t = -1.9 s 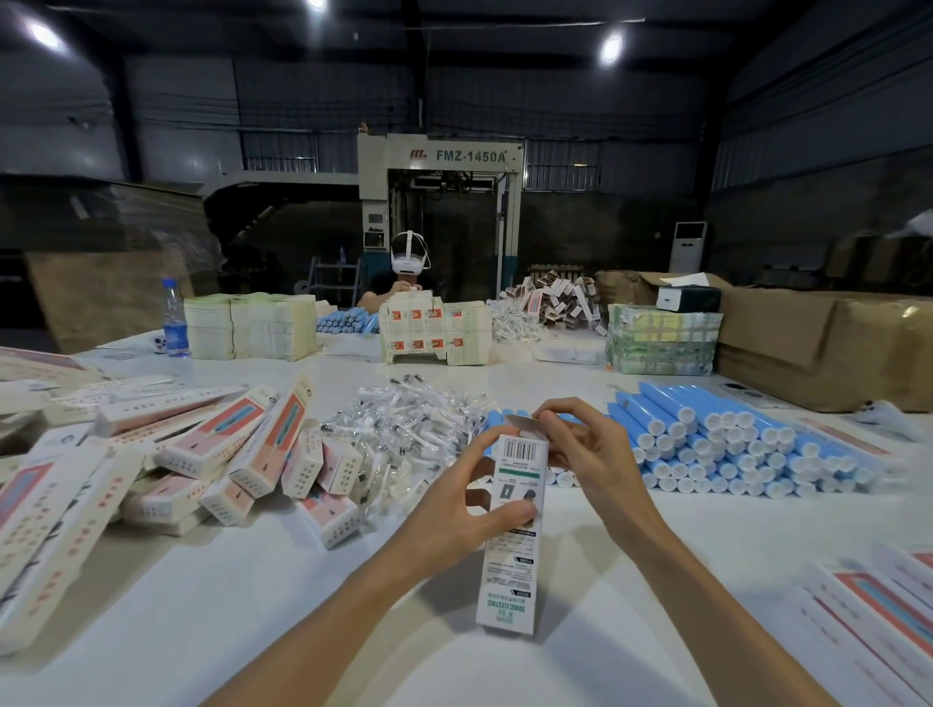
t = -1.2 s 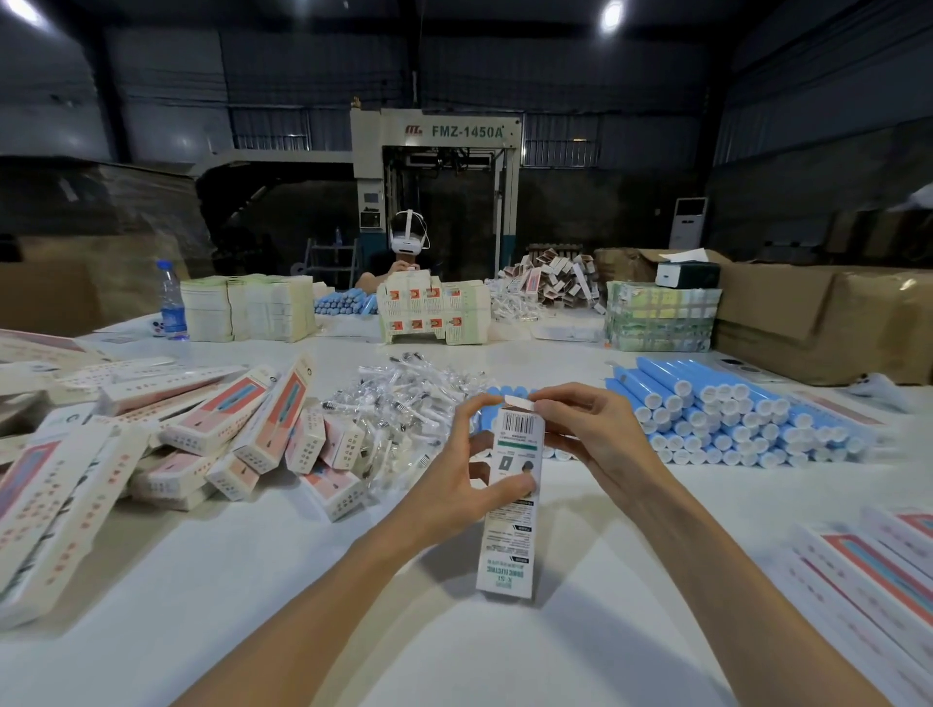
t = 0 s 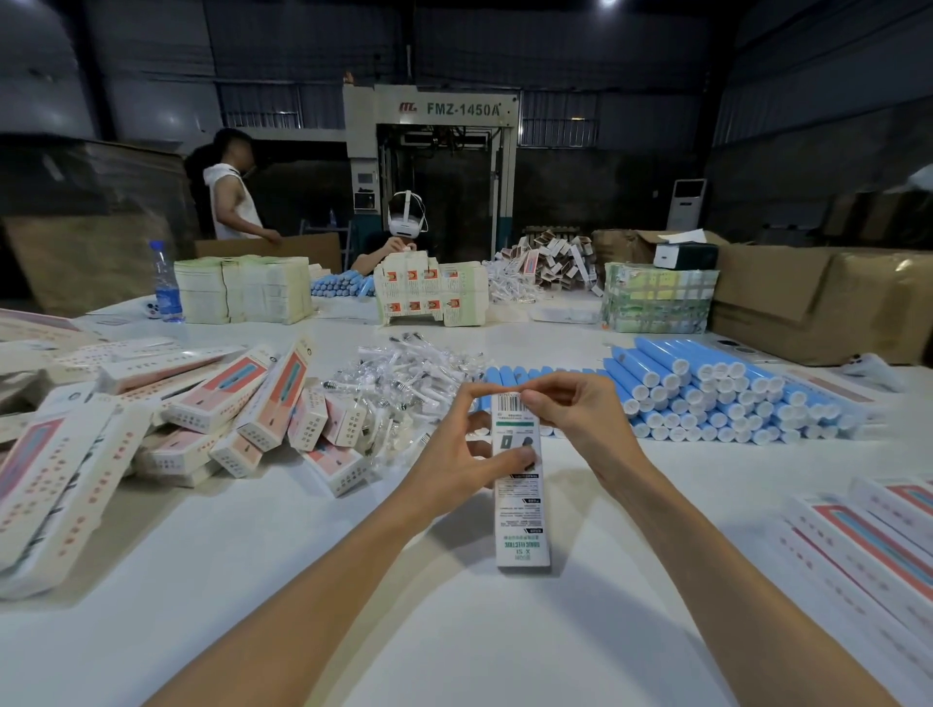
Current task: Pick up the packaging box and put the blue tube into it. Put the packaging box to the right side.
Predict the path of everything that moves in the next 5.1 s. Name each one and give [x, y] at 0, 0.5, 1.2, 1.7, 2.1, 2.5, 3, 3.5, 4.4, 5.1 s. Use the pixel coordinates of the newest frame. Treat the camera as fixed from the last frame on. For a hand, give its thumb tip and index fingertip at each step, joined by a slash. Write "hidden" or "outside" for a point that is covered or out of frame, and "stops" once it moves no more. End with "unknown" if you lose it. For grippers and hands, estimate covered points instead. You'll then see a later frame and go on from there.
white and pink packaging box: [519, 480] [522, 453] [885, 530] [870, 518] stops
white and pink packaging box: [35, 464] [35, 464] [35, 464] [35, 464] [35, 464] [22, 488] [98, 420] [460, 417] [469, 430] [495, 452]
blue tube: hidden hidden hidden hidden hidden hidden hidden hidden [656, 349] [557, 309]
left hand: [533, 448]/[505, 389] [532, 435]/[501, 375] [625, 520]/[653, 522] [605, 512]/[629, 512] [469, 487]/[476, 483] [152, 442]/[80, 408] [128, 421]/[67, 402] [451, 383]/[463, 400] [463, 406]/[474, 397] [494, 430]/[496, 416]
right hand: [523, 397]/[518, 394] [543, 411]/[502, 419] [845, 501]/[887, 495] [768, 457]/[807, 461] [502, 424]/[503, 450] [473, 457]/[472, 476] [474, 456]/[471, 475] [534, 400]/[527, 410] [666, 360]/[666, 348] [522, 333]/[553, 296]

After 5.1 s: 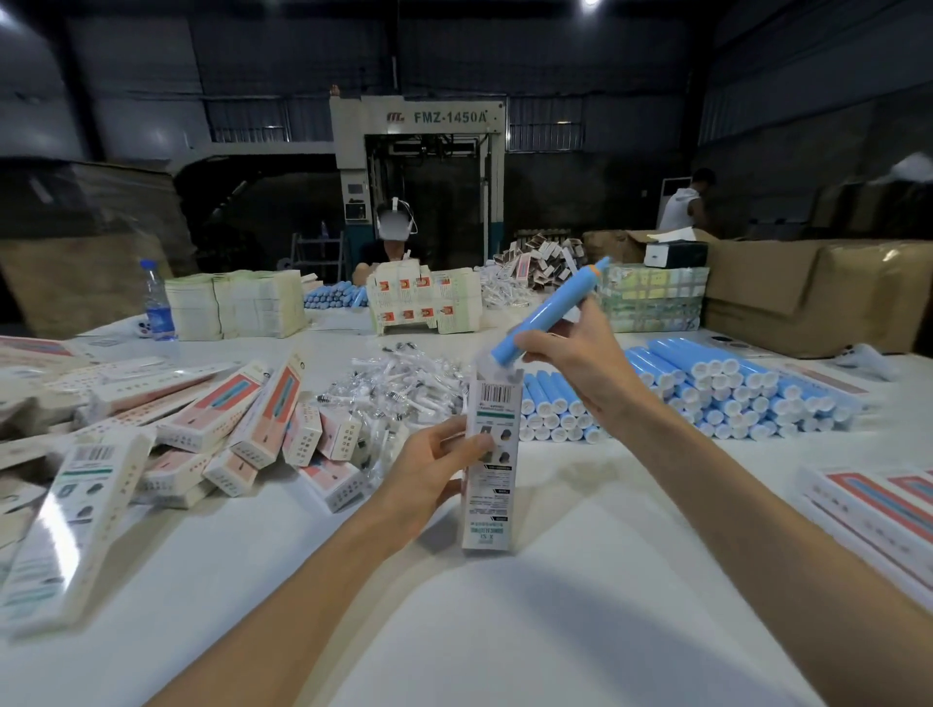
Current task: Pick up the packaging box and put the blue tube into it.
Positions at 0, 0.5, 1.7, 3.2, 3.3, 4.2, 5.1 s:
white and pink packaging box: [491, 461] [476, 458] [443, 450] [474, 464] [476, 468] [497, 492] [502, 488]
blue tube: [548, 313] [491, 365] hidden hidden hidden hidden hidden
left hand: [490, 438]/[492, 423] [478, 428]/[481, 413] [443, 422]/[445, 414] [476, 436]/[454, 373] [474, 438]/[462, 380] [500, 454]/[488, 398] [509, 453]/[485, 374]
right hand: [514, 339]/[543, 301] [489, 372]/[495, 357] [510, 345]/[511, 344] [485, 417]/[483, 377] [487, 420]/[486, 387] [523, 383]/[515, 385] [524, 396]/[521, 397]

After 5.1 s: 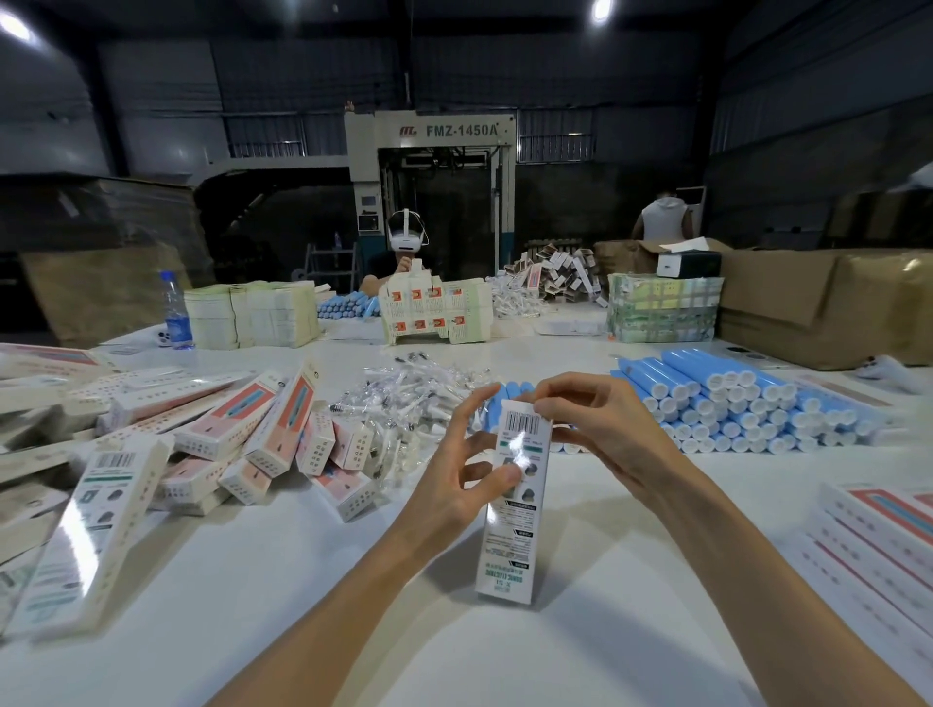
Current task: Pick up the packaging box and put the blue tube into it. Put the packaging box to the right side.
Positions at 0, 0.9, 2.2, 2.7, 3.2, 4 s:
white and pink packaging box: [515, 500] [497, 498] outside outside outside hidden
white and pink packaging box: [88, 534] [88, 534] hidden hidden hidden [84, 505]
left hand: [521, 464]/[497, 384] [498, 457]/[484, 404] [807, 523]/[846, 519] [834, 538]/[890, 550] [740, 518]/[770, 521] [146, 512]/[39, 482]
right hand: [536, 407]/[533, 408] [513, 415]/[503, 398] outside outside outside [450, 492]/[439, 501]

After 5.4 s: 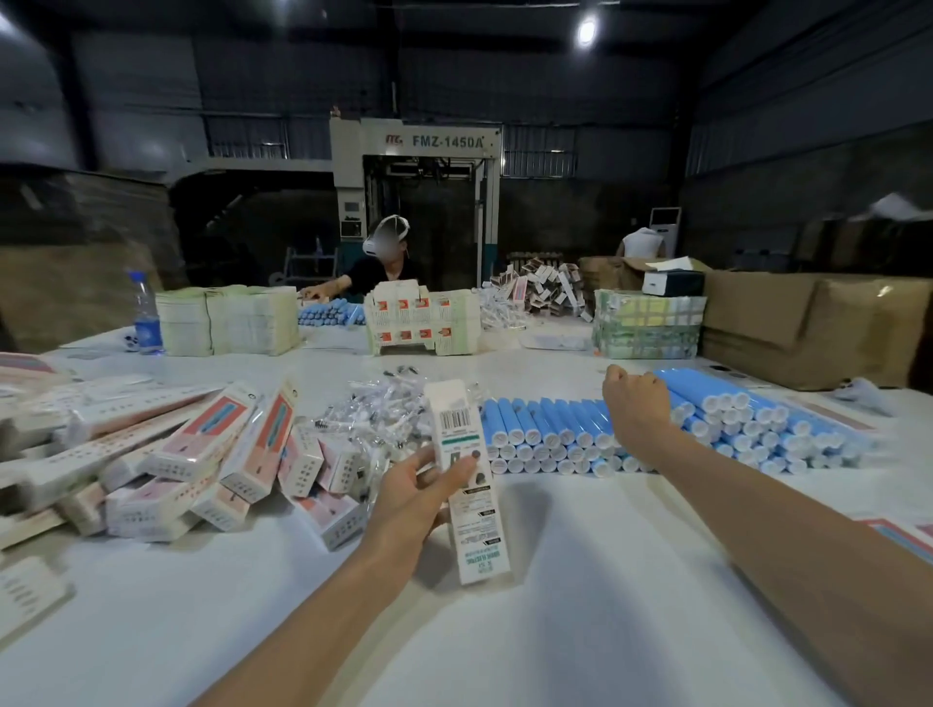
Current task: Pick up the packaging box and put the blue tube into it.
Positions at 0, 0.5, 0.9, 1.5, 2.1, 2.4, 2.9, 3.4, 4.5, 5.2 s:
white and pink packaging box: [469, 488] [476, 497] [475, 501] [418, 482] [402, 478] [413, 479] [448, 492] [461, 495] [471, 506] [488, 540]
blue tube: [641, 386] [607, 381] [510, 342] hidden hidden hidden hidden hidden hidden hidden
brush head in clear wrapper: hidden hidden hidden hidden hidden [459, 437] [536, 413] [477, 382] hidden hidden
left hand: [473, 468]/[458, 445] [483, 471]/[472, 443] [486, 467]/[473, 441] [419, 448]/[411, 434] [398, 447]/[394, 443] [411, 451]/[408, 440] [458, 460]/[448, 438] [474, 467]/[467, 438] [482, 472]/[461, 411] [504, 499]/[490, 439]
right hand: [641, 416]/[635, 387] [615, 404]/[616, 392] [488, 366]/[525, 309] [458, 386]/[464, 383] [449, 466]/[440, 444] [476, 442]/[466, 439] [524, 411]/[535, 408] [463, 353]/[458, 348] [490, 440]/[479, 422] [520, 431]/[517, 424]

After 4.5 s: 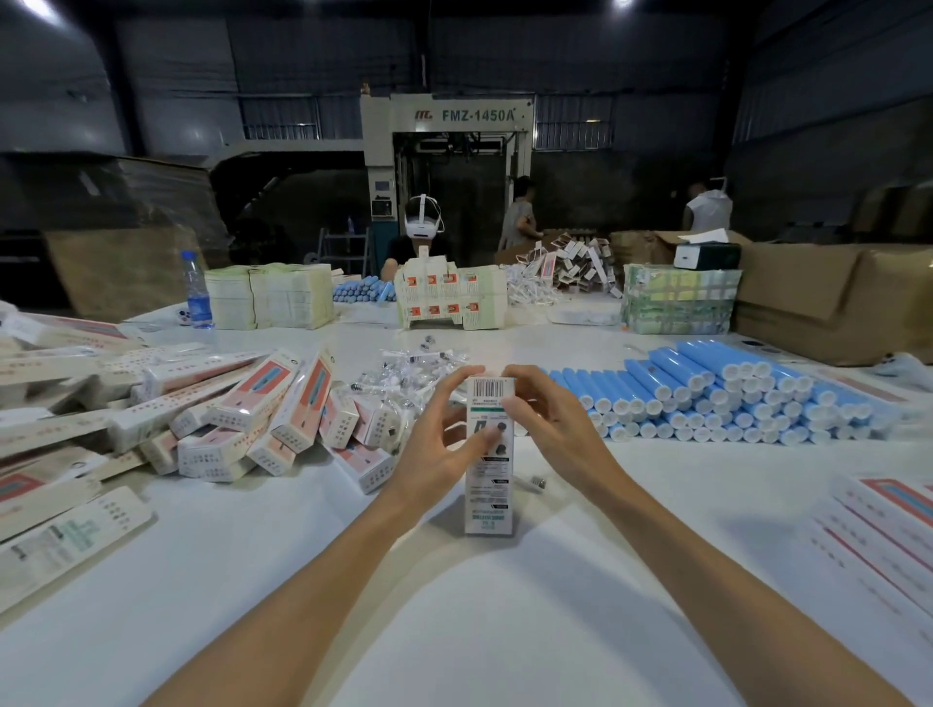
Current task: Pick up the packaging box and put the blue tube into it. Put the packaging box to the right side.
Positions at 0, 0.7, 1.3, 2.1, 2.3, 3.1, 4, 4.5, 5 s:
white and pink packaging box: [490, 455] [506, 485] [502, 480] [500, 482] [500, 484] [503, 507] [919, 424] outside outside
left hand: [501, 425]/[482, 370] [520, 449]/[509, 396] [522, 444]/[506, 388] [515, 447]/[496, 389] [515, 446]/[494, 392] [494, 416]/[490, 420] [657, 464]/[666, 436] [753, 502]/[792, 508] [751, 512]/[803, 530]
right hand: [509, 397]/[498, 380] [537, 390]/[535, 384] [525, 388]/[523, 387] [516, 407]/[510, 393] [514, 405]/[505, 395] [507, 416]/[504, 416] [837, 385]/[853, 390] outside outside

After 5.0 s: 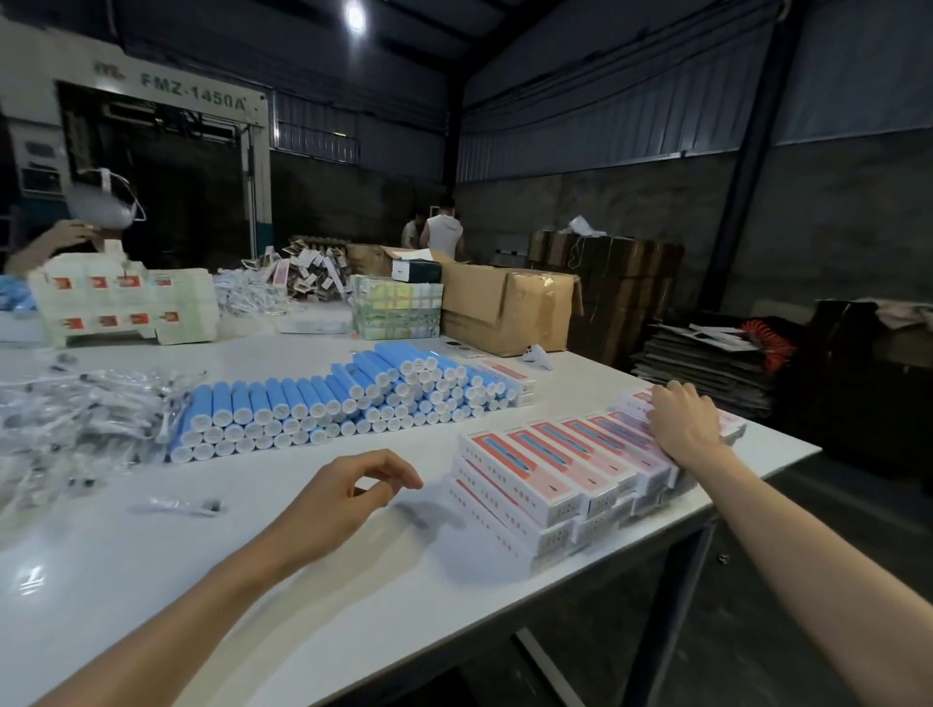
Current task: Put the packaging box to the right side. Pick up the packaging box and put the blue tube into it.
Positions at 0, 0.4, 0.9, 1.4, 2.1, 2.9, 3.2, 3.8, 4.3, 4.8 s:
white and pink packaging box: outside outside outside hidden outside outside [0, 523] outside outside outside
blue tube: hidden hidden hidden hidden hidden hidden hidden hidden [353, 358] [309, 375]
brush head in clear wrapper: [181, 506] [181, 506] [181, 506] [181, 506] [158, 452] [128, 381] [94, 356] [40, 384] hidden hidden
left hand: [390, 482]/[416, 486] [314, 476]/[338, 478] outside outside [30, 391]/[62, 385] [30, 423]/[113, 435] [27, 422]/[117, 434] [7, 423]/[98, 431] [77, 435]/[64, 417] [59, 427]/[67, 418]
right hand: [659, 409]/[663, 396] [473, 358]/[469, 374] [23, 538]/[8, 554] [51, 532]/[27, 544] [191, 474]/[209, 455] [165, 371]/[160, 374] [161, 356]/[128, 359] [64, 390]/[68, 364] [325, 372]/[330, 366] [329, 384]/[337, 356]

